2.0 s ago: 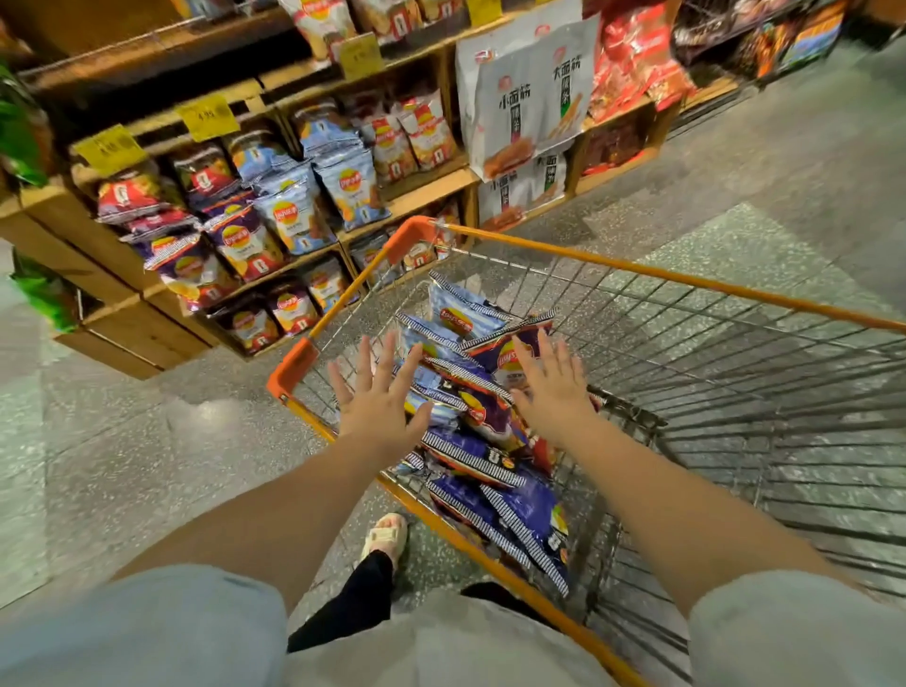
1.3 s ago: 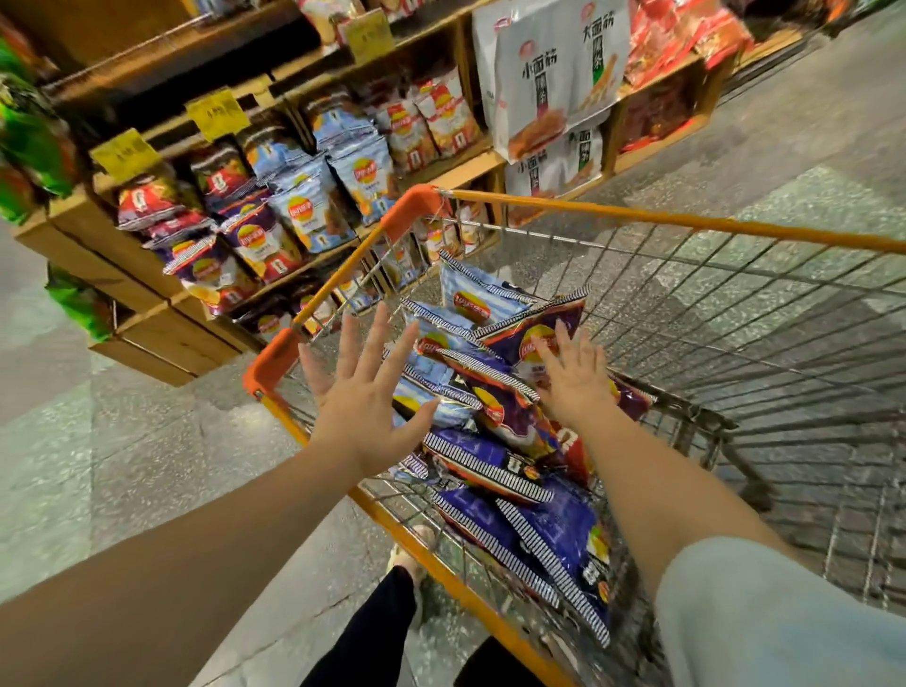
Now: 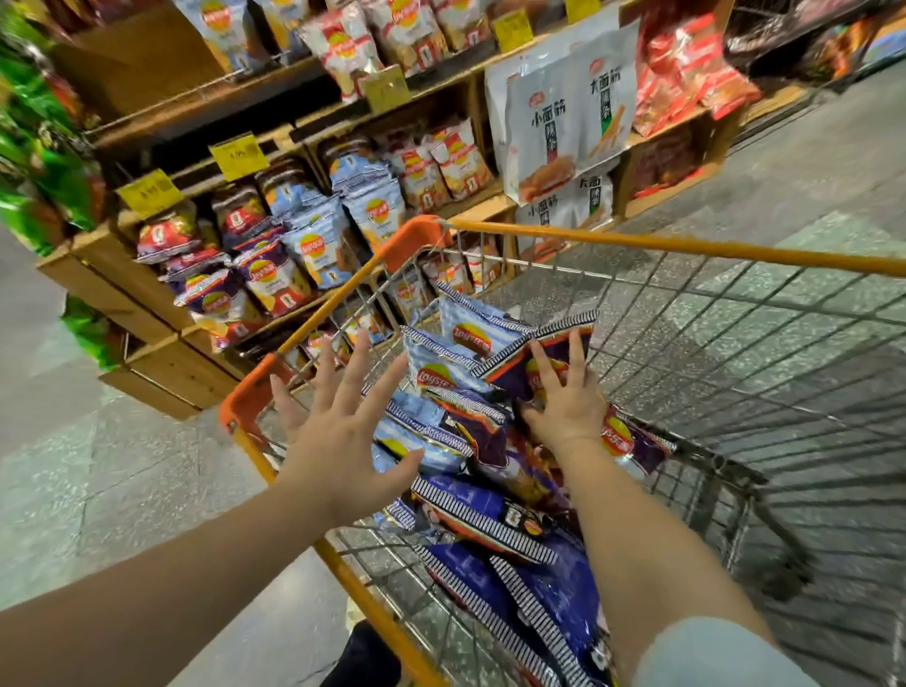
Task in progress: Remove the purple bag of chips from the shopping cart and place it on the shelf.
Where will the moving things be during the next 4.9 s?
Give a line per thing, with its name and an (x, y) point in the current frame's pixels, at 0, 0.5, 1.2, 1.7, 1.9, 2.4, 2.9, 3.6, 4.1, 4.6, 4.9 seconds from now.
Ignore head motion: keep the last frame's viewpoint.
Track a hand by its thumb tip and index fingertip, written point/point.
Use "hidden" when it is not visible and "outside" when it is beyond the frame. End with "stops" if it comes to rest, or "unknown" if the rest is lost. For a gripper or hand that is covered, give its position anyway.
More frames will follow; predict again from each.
purple Lay's garlic butter chip bag: (542, 368) (535, 323) (375, 134) outside outside outside outside outside outside outside outside
left hand: (424, 446)/(407, 349) (431, 462)/(403, 352) (461, 302)/(362, 160) (247, 144)/outside (164, 109)/outside outside outside outside outside outside outside
right hand: (521, 403)/(534, 338) (511, 358)/(536, 274) (350, 187)/(386, 6) (223, 108)/outside (119, 62)/outside outside outside outside outside outside outside

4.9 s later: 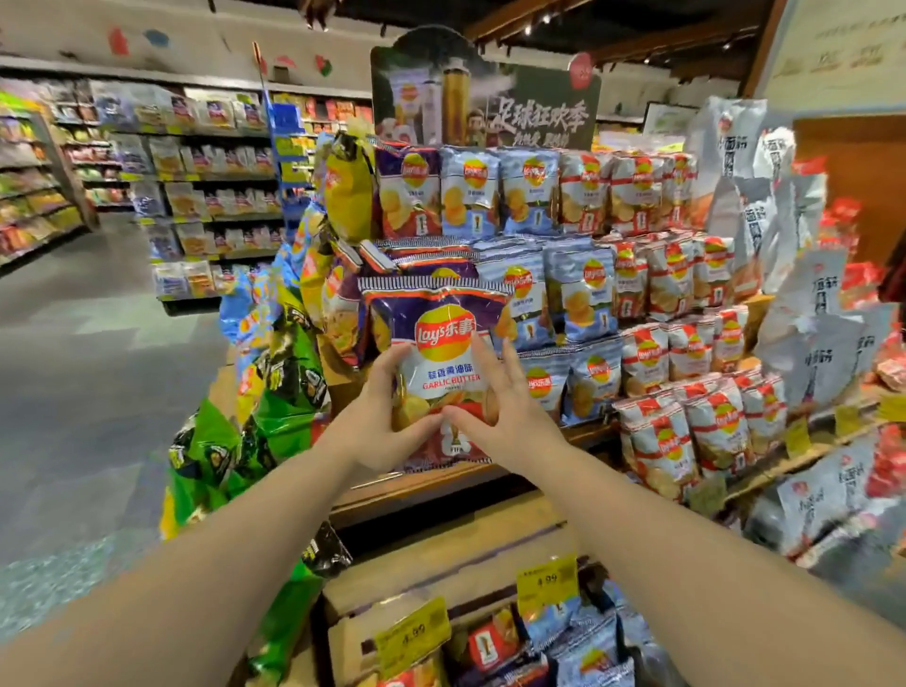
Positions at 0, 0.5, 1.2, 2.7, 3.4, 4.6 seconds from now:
purple Lay's garlic butter chip bag: (440, 368) (461, 359) (480, 371) (462, 409) stops
left hand: (442, 412)/(409, 342) (468, 405)/(440, 354) (493, 408)/(467, 364) (479, 443)/(457, 403) (491, 442)/(468, 403) outside/(646, 622)
right hand: (446, 405)/(471, 327) (477, 400)/(485, 334) (501, 407)/(500, 349) (498, 438)/(474, 399) (494, 428)/(478, 399) outside/(655, 645)

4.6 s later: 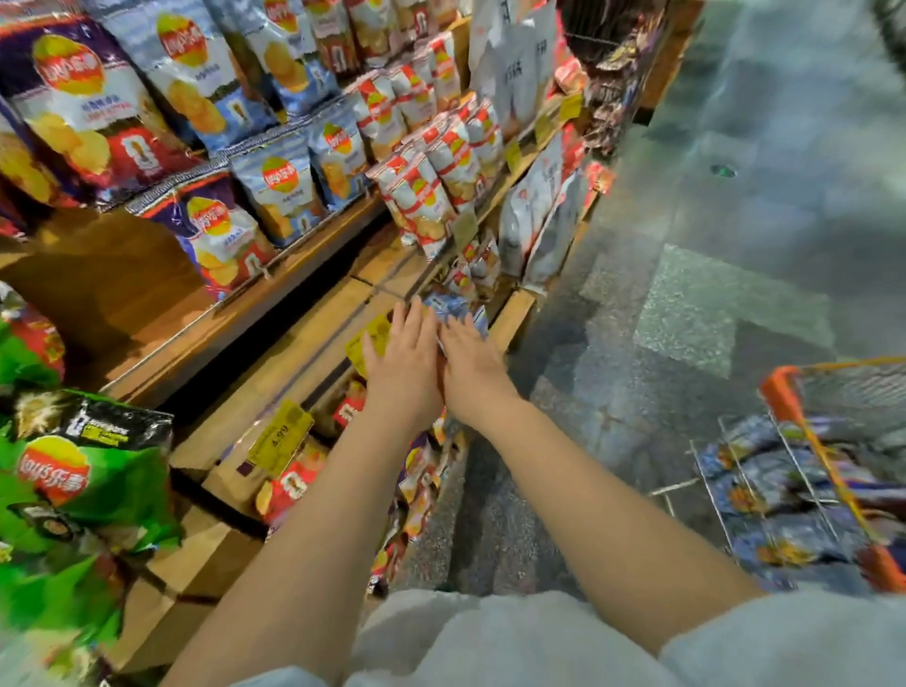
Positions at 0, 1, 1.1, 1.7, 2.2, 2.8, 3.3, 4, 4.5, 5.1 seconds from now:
purple Lay's garlic butter chip bag: hidden (845, 473) (845, 473) (845, 473) (845, 473) (845, 473) (816, 471) (905, 460) outside outside
left hand: (436, 362)/(425, 297) outside outside outside outside outside (905, 466)/(891, 420) outside outside outside
right hand: (440, 355)/(441, 313) outside outside outside outside (872, 475)/(873, 438) (802, 494)/(809, 466) (892, 470)/(899, 434) outside outside

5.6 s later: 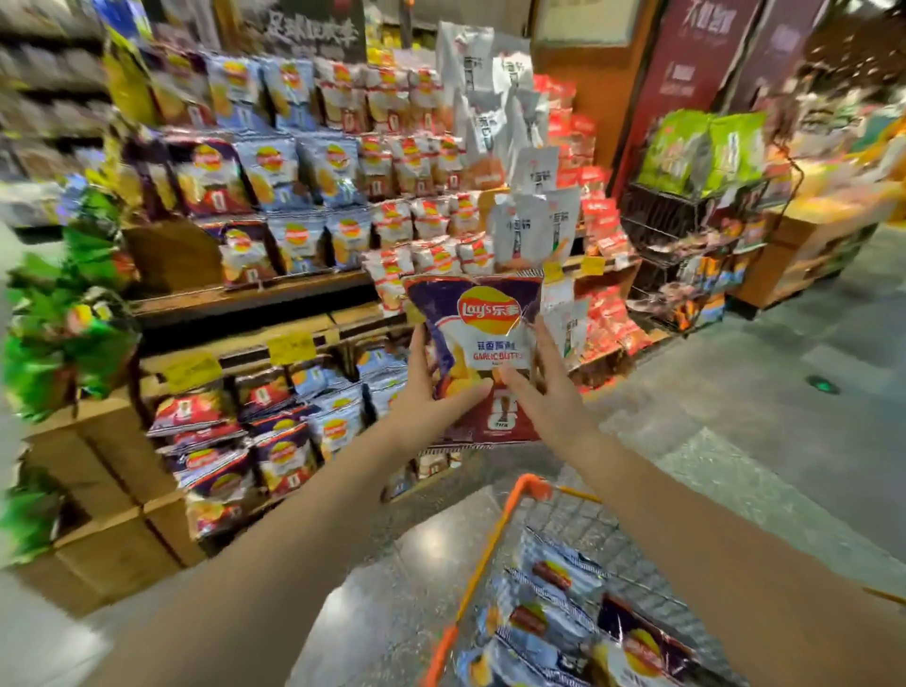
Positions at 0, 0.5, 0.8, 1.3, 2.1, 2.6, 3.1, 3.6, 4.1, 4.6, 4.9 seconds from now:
purple Lay's garlic butter chip bag: (480, 354) (238, 329) (157, 312) (138, 270) (151, 235) (171, 261) (163, 254) (162, 258) (162, 258) (162, 258) hidden
left hand: (487, 384)/(423, 322) (233, 326)/(191, 291) (144, 293)/(133, 281) (121, 258)/(102, 252) (139, 231)/(133, 231) (153, 262)/(149, 262) (152, 253)/(150, 234) (156, 252)/(150, 229) (188, 274)/(203, 246) (222, 333)/(253, 301) (189, 439)/(243, 395)
right hand: (494, 359)/(530, 307) (251, 325)/(296, 277) (179, 306)/(210, 271) (160, 265)/(173, 235) (165, 243)/(176, 210) (180, 266)/(191, 238) (171, 258)/(170, 229) (158, 245)/(170, 231) (200, 279)/(220, 263) (229, 341)/(260, 314) (202, 442)/(251, 405)

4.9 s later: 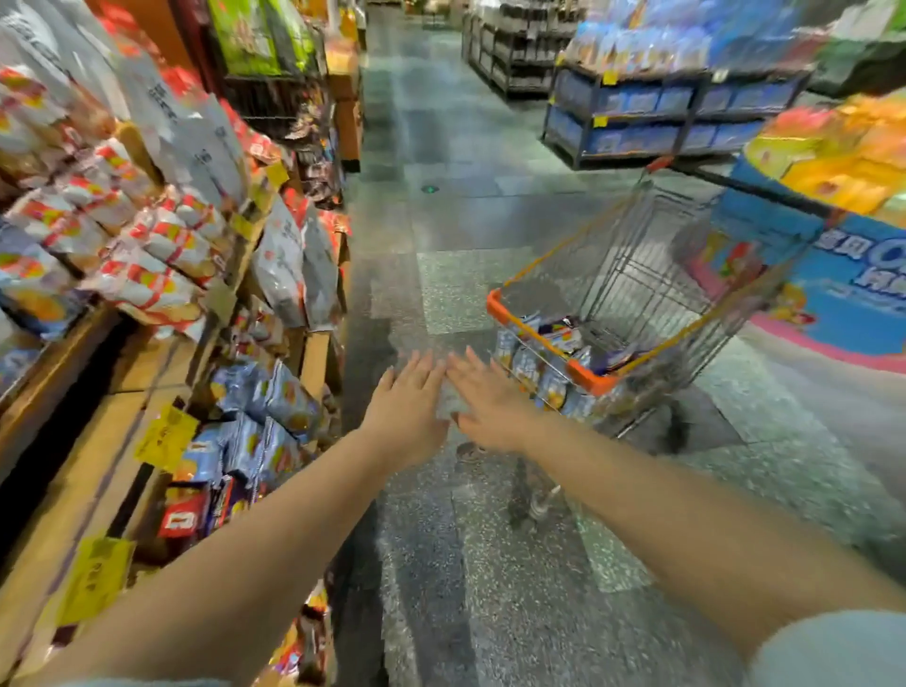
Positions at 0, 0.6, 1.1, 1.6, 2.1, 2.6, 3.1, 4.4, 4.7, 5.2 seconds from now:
purple Lay's garlic butter chip bag: (562, 336) (562, 336) (562, 336) (562, 336) (562, 336) (562, 338) (561, 336) (589, 265) (590, 210) (561, 169)
left hand: (453, 408)/(440, 347) (584, 359)/(587, 305) (573, 301)/(561, 263) (576, 312)/(550, 287) (572, 313)/(551, 289) (561, 298)/(544, 268) (560, 313)/(550, 283) (607, 282)/(573, 265) (611, 227)/(578, 207) (541, 173)/(517, 180)
right hand: (451, 407)/(443, 353) (594, 366)/(596, 317) (622, 300)/(624, 264) (621, 294)/(608, 266) (572, 327)/(566, 300) (550, 362)/(551, 326) (553, 360)/(553, 328) (590, 283)/(587, 252) (589, 247)/(590, 197) (580, 187)/(570, 129)

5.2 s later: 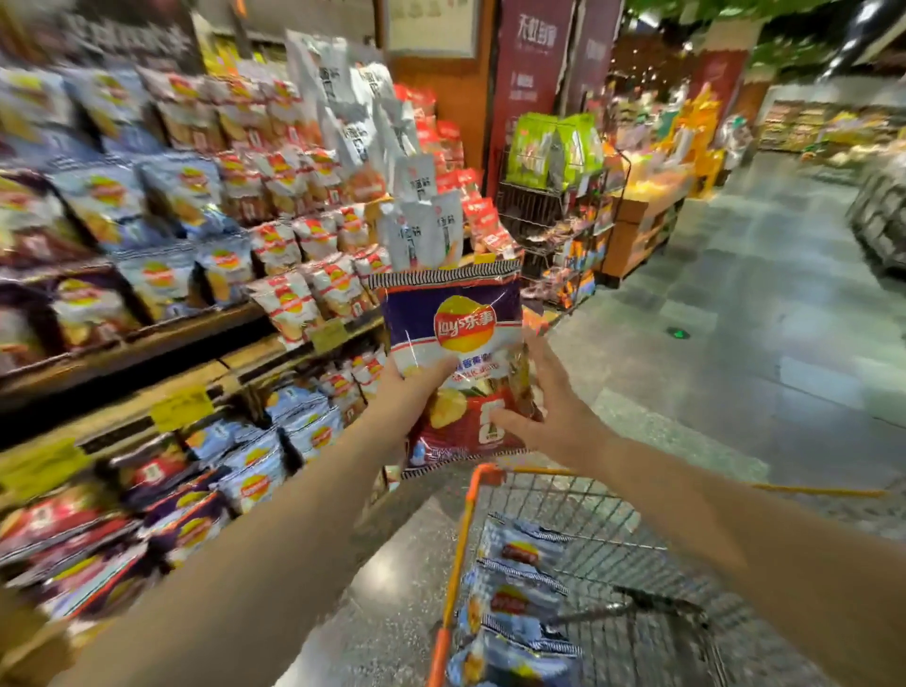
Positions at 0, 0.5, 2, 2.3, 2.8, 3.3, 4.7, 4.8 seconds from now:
purple Lay's garlic butter chip bag: (456, 365) (197, 369) (6, 340) (10, 364) (7, 390) outside hidden hidden
left hand: (457, 359)/(442, 353) (203, 374)/(206, 371) (23, 365)/outside (27, 384)/outside (20, 405)/outside (35, 394)/(5, 378) (316, 562)/(342, 495) (352, 609)/(381, 533)
right hand: (476, 406)/(513, 319) (219, 395)/(279, 319) (40, 358)/(61, 314) (38, 375)/(53, 341) (55, 395)/(66, 365) (41, 384)/(56, 361) (322, 558)/(371, 540) (355, 609)/(412, 587)

